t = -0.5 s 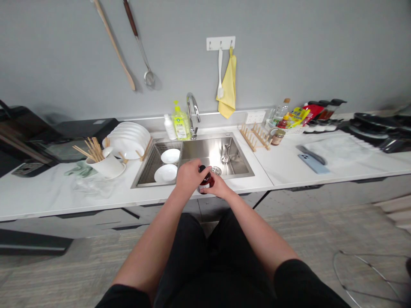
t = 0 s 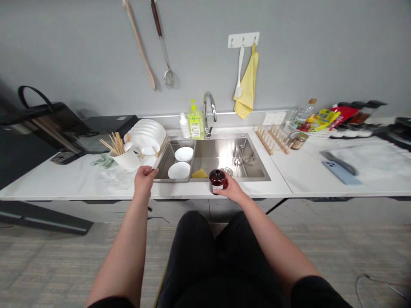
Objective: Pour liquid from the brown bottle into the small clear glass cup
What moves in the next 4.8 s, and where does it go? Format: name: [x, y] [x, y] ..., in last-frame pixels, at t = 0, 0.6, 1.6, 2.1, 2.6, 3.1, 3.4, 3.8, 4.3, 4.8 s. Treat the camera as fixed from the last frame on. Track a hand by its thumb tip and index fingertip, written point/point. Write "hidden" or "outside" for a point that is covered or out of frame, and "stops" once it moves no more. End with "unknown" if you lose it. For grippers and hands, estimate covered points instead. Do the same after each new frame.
brown bottle with white label: [218, 181] [215, 180] [194, 181] stops
small black bottle cap: [179, 166] [149, 164] stops
small clear square container: [123, 179] [123, 179] [123, 179] [113, 179] [121, 188] [224, 228] [241, 241] [239, 237] [231, 244] [228, 240]
white pump top with tube: hidden hidden hidden hidden hidden [226, 222] [240, 244] [238, 238] [231, 246] [222, 247]
left hand: [157, 169]/[152, 169] [152, 166]/[150, 163] [146, 172]/[150, 172] [122, 179]/[107, 179] [133, 186]/[116, 186] [225, 244]/[224, 225] [241, 254]/[247, 241] [241, 248]/[236, 222] [240, 258]/[223, 214] [241, 260]/[232, 222]
right hand: [213, 193]/[215, 174] [209, 192]/[213, 174] [191, 198]/[196, 171] [228, 182]/[230, 182] [232, 185]/[233, 184] [225, 252]/[226, 209] [236, 265]/[235, 228] [232, 262]/[234, 227] [227, 271]/[228, 235] [222, 270]/[223, 235]

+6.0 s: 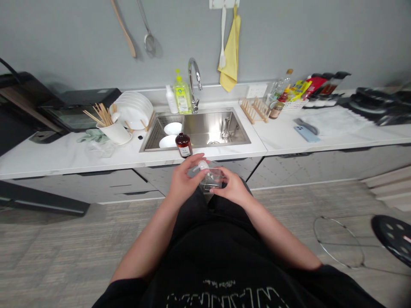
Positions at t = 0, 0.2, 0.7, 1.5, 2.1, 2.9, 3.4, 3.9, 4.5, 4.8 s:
brown bottle with white label: [184, 145] [184, 145] [184, 145] [184, 145] [184, 145] [184, 145] [183, 144] [186, 117] [196, 116] [196, 120]
small clear square container: [212, 179] [212, 180] [212, 181] [222, 148] [226, 141] [223, 142] [223, 142] [222, 126] [209, 122] [211, 122]
white pump top with tube: [203, 165] [200, 162] [196, 168] [127, 151] [133, 148] stops
left hand: [208, 170]/[203, 155] [205, 166]/[201, 154] [203, 169]/[198, 163] [129, 149]/[124, 151] [131, 145]/[129, 149] [187, 153]/[167, 135] [192, 150]/[181, 140] [194, 125]/[187, 113] [200, 122]/[195, 111] [200, 126]/[196, 116]
right hand: [209, 191]/[210, 170] [209, 191]/[211, 170] [210, 195]/[212, 171] [218, 154]/[223, 143] [222, 146]/[228, 138] [221, 147]/[226, 139] [221, 148]/[226, 139] [220, 132]/[222, 122] [209, 126]/[209, 121] [210, 126]/[212, 119]

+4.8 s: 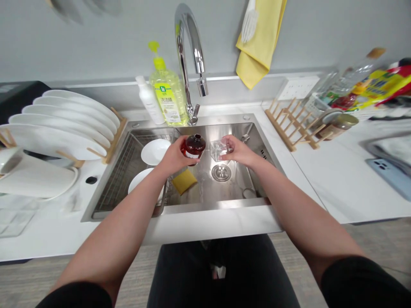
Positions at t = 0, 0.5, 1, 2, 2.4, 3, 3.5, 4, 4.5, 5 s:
right hand: [218, 158]/[221, 143] [218, 160]/[219, 143] [218, 162]/[219, 147] [218, 163]/[218, 148] [218, 163]/[218, 149] stops

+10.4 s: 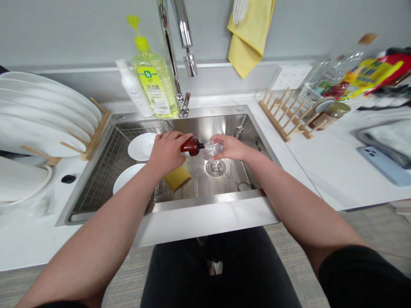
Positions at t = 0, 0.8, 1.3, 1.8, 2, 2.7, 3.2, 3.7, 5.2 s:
brown bottle with white label: [191, 146] [190, 146] [189, 145] [190, 145] [190, 145] [190, 145] [190, 144] [190, 145] [180, 136]
left hand: [183, 154]/[192, 135] [182, 153]/[192, 134] [182, 152]/[192, 133] [181, 152]/[192, 132] [181, 152]/[192, 133] [181, 152]/[193, 132] [181, 152]/[193, 131] [181, 153]/[193, 131] [188, 148]/[177, 124]
right hand: [212, 160]/[210, 145] [211, 159]/[211, 146] [210, 159]/[210, 145] [210, 159]/[208, 145] [210, 159]/[207, 143] [210, 160]/[208, 145] [210, 159]/[208, 144] [210, 160]/[207, 144] [210, 154]/[210, 136]

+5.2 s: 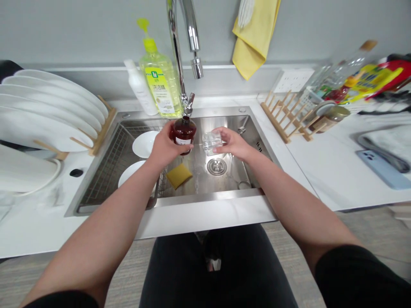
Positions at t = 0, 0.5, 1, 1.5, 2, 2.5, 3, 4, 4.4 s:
brown bottle with white label: [184, 134] [157, 146] [140, 216] [176, 153] [200, 138] [202, 143] stops
small clear square container: [213, 142] [220, 138] [225, 150] [226, 152] [225, 150] [223, 154] stops
left hand: [192, 146]/[181, 123] [179, 160]/[153, 132] [162, 233]/[136, 193] [184, 169]/[173, 139] [199, 151]/[199, 126] [199, 153]/[201, 130] [196, 153]/[204, 132] [194, 152]/[206, 132] [194, 151]/[208, 132]
right hand: [212, 153]/[212, 136] [220, 151]/[221, 130] [225, 164]/[226, 140] [226, 165]/[228, 144] [224, 161]/[226, 142] [222, 164]/[222, 146] stops

